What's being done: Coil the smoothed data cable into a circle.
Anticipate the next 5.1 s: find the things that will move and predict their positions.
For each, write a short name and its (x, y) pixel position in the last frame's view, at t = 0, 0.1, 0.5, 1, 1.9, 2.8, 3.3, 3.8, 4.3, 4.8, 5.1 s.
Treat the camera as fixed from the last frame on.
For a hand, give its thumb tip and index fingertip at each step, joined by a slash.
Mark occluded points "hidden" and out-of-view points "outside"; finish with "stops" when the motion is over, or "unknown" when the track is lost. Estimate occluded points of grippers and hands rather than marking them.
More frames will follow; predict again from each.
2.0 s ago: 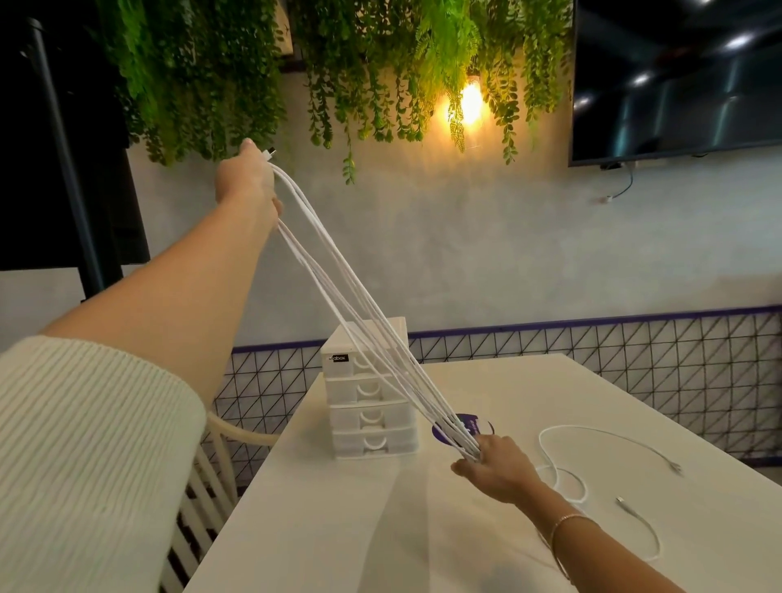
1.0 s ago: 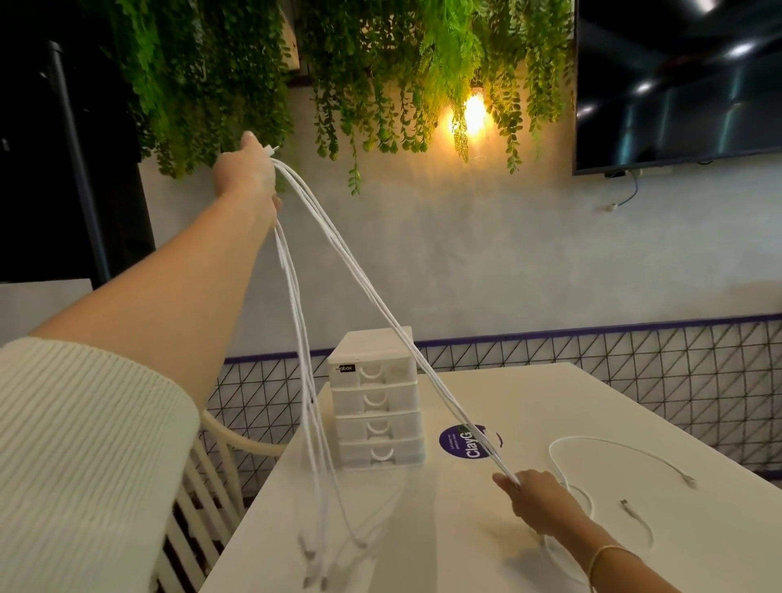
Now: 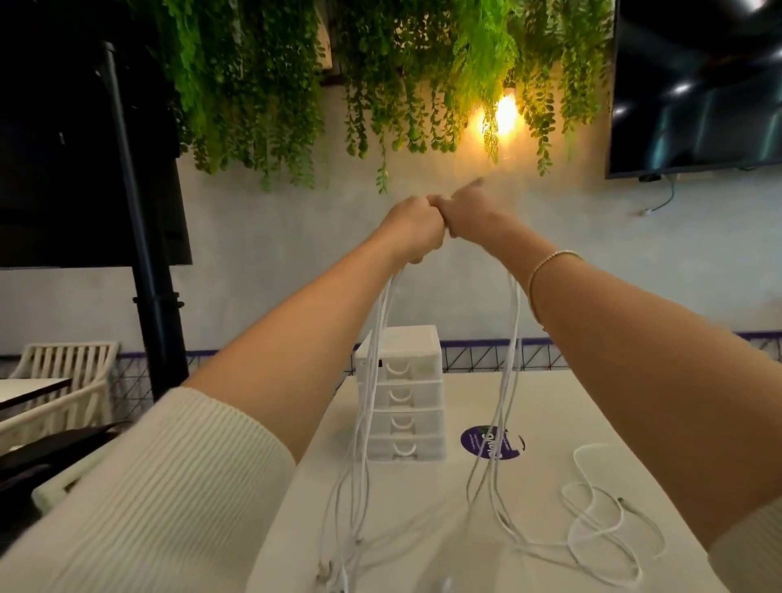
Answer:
bundle of white data cables: (440, 223) (455, 233) (468, 287) (495, 334) (414, 419) (428, 439) (449, 439) (464, 414) (461, 399) (472, 404) (468, 412)
left hand: (436, 214)/(450, 231) (446, 213)/(450, 248) (436, 306)/(420, 333) (363, 401)/(353, 425) (410, 405)/(404, 434) (431, 476)/(435, 486) (441, 489)/(446, 500) (461, 502)/(456, 517) (504, 468)/(531, 470) (512, 459)/(521, 488) (522, 487)/(562, 488)
right hand: (437, 197)/(446, 224) (461, 193)/(473, 211) (497, 227)/(504, 252) (556, 270)/(560, 293) (394, 388)/(418, 437) (404, 423)/(433, 424) (435, 411)/(472, 427) (465, 351)/(479, 355) (439, 324)/(463, 339) (458, 312)/(480, 333) (450, 325)/(487, 343)

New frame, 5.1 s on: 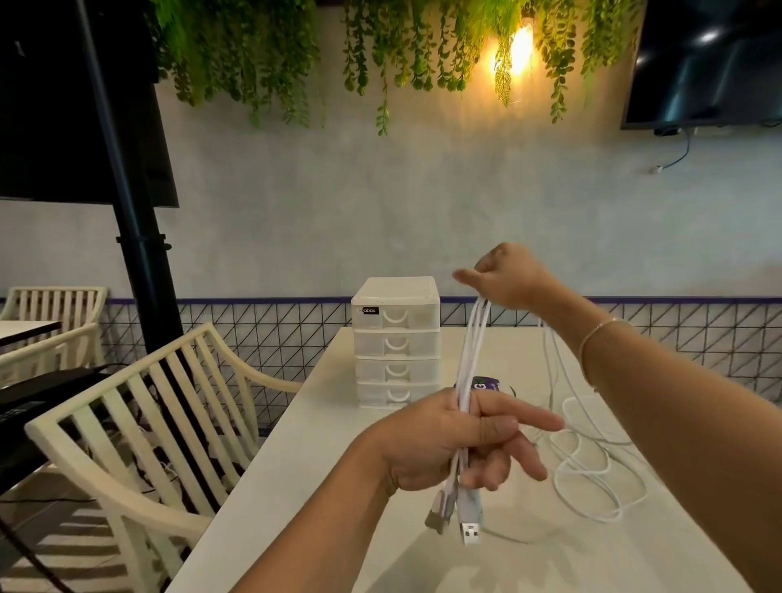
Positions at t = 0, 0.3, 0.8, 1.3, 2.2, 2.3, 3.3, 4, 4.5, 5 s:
bundle of white data cables: (470, 355) (412, 402) (391, 413) (454, 392) (428, 438) (423, 439) (397, 457) (407, 449) (433, 440) (413, 422)
left hand: (525, 426)/(569, 427) (429, 376)/(438, 276) (363, 356)/(343, 306) (448, 394)/(481, 401) (416, 363)/(411, 432) (393, 354)/(403, 434) (371, 349)/(385, 402) (420, 370)/(413, 412) (435, 382)/(440, 450) (397, 364)/(403, 441)
right hand: (454, 269)/(493, 288) (422, 355)/(433, 396) (457, 406)/(458, 407) (458, 316)/(485, 333) (404, 350)/(433, 410) (404, 360)/(435, 415) (396, 498)/(395, 473) (430, 457)/(432, 467) (456, 422)/(437, 422) (484, 353)/(471, 354)

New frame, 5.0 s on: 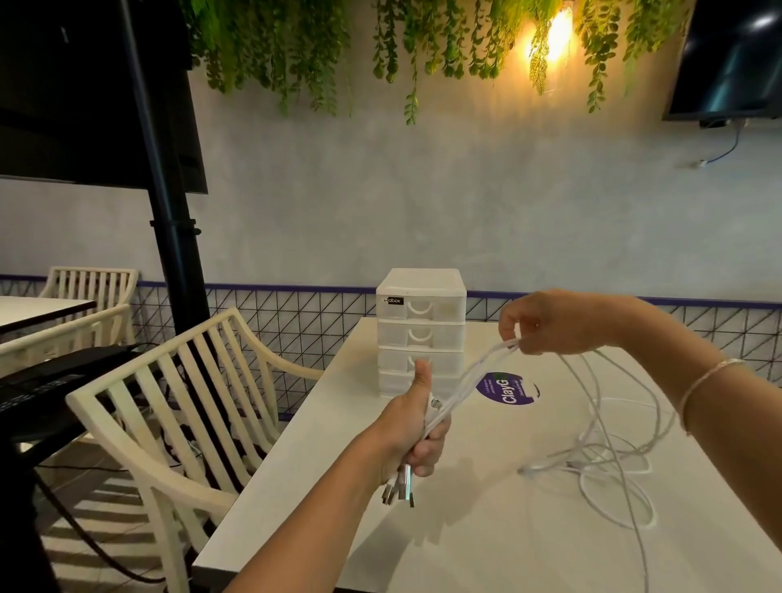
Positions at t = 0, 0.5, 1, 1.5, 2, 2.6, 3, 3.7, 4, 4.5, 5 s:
bundle of white data cables: (440, 413) (427, 420) (423, 421) (425, 410) (442, 419) (449, 397) (438, 385) (458, 385) (452, 382) (447, 383) (433, 375)
left hand: (425, 355)/(430, 431) (413, 352)/(431, 429) (404, 340)/(435, 423) (394, 329)/(437, 412) (505, 409)/(467, 439) (498, 401)/(450, 419) (486, 406)/(445, 410) (502, 409)/(510, 427) (492, 387)/(472, 433) (497, 412)/(464, 421) (404, 312)/(426, 389)
right hand: (515, 348)/(503, 347) (448, 393)/(420, 375) (412, 384)/(431, 397) (419, 354)/(444, 384) (415, 340)/(449, 361) (439, 344)/(491, 370) (467, 341)/(488, 345) (442, 330)/(451, 327) (429, 324)/(440, 326) (409, 309)/(423, 319) (437, 326)/(457, 364)

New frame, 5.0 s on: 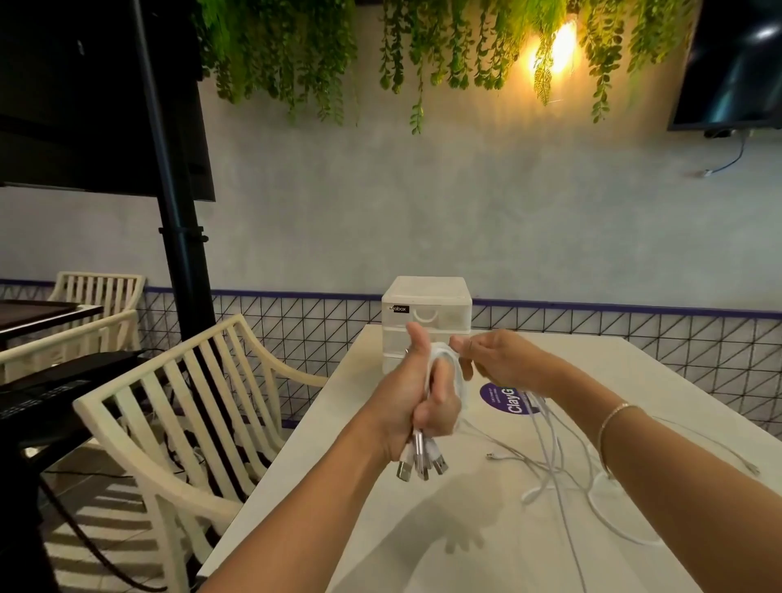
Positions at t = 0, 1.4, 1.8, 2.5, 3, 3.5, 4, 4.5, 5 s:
bundle of white data cables: (440, 385) (426, 405) (424, 423) (418, 439) (420, 445) (449, 435) (456, 428) (475, 433) (479, 428)
left hand: (412, 322)/(434, 399) (413, 344)/(410, 402) (404, 351)/(408, 407) (417, 355)/(414, 395) (425, 366)/(445, 435) (434, 364)/(460, 441) (450, 369)/(468, 429) (472, 373)/(484, 445) (481, 380)/(476, 447)
right hand: (444, 336)/(464, 374) (425, 348)/(423, 397) (425, 384)/(408, 398) (435, 472)/(436, 483) (450, 461)/(450, 461) (444, 384)/(464, 399) (453, 369)/(487, 389) (467, 343)/(489, 365) (430, 316)/(479, 339)

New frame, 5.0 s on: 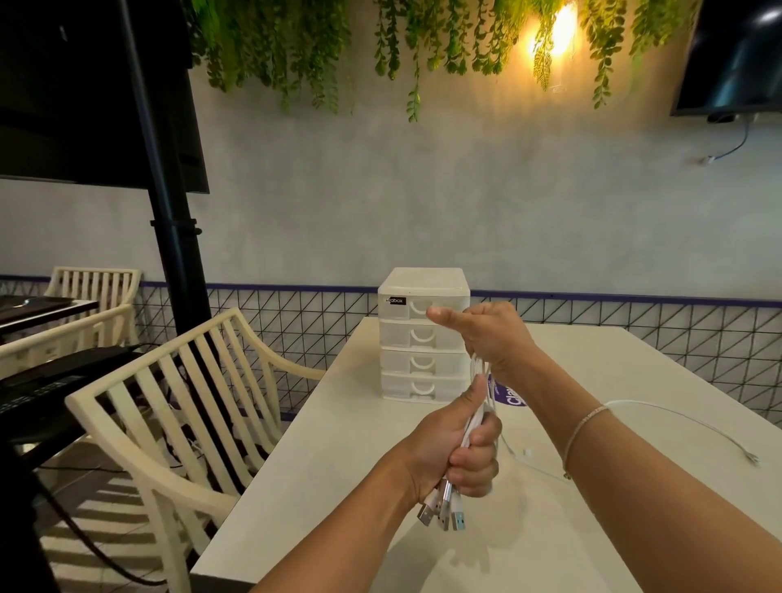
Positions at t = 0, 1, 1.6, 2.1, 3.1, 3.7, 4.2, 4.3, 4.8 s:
bundle of white data cables: (477, 422) (444, 414) (447, 411) (431, 417) (419, 409) (427, 397) (450, 418) (458, 419) (433, 433)
left hand: (479, 373)/(473, 441) (451, 370)/(432, 407) (458, 361)/(438, 401) (453, 354)/(424, 399) (426, 325)/(425, 374) (473, 374)/(447, 424) (508, 405)/(491, 423) (508, 442)/(492, 424) (452, 390)/(431, 436)
right hand: (426, 307)/(476, 330) (454, 379)/(467, 414) (446, 329)/(415, 349) (453, 339)/(411, 396) (445, 448)/(445, 462) (464, 431)/(459, 447) (476, 405)/(489, 414) (471, 402)/(485, 410) (520, 314)/(533, 342)

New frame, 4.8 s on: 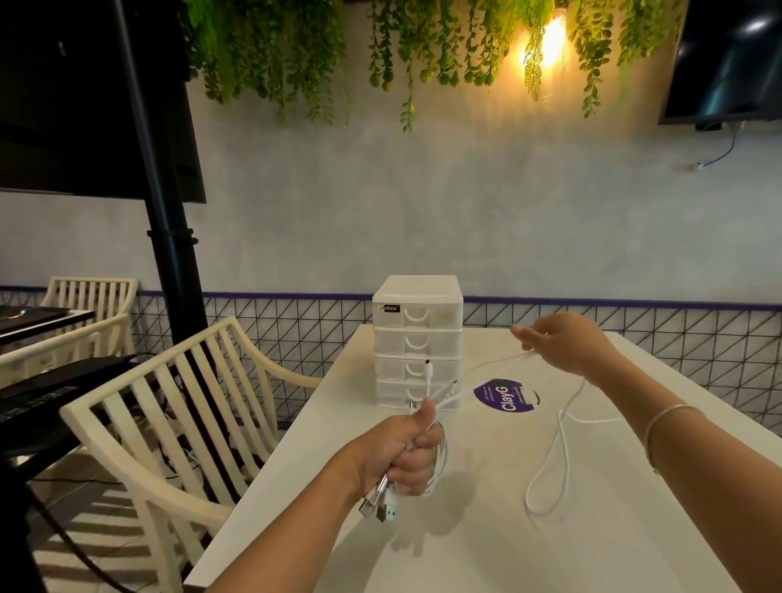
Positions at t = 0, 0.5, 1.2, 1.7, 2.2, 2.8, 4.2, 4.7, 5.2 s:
bundle of white data cables: (425, 440) (437, 444) (433, 443) (431, 438) (443, 443) (448, 446) (441, 418) (400, 379) (392, 383)
left hand: (442, 397)/(423, 443) (454, 391)/(436, 439) (412, 369)/(422, 429) (419, 369)/(421, 423) (404, 364)/(431, 425) (475, 395)/(463, 430) (412, 349)/(427, 398) (368, 320)/(386, 360) (418, 341)/(413, 389)
right hand: (511, 321)/(524, 349) (425, 359)/(433, 369) (425, 359)/(412, 367) (432, 359)/(420, 362) (407, 358)/(446, 396) (423, 357)/(398, 383) (428, 341)/(419, 387) (417, 424)/(420, 429) (428, 463)/(418, 471)

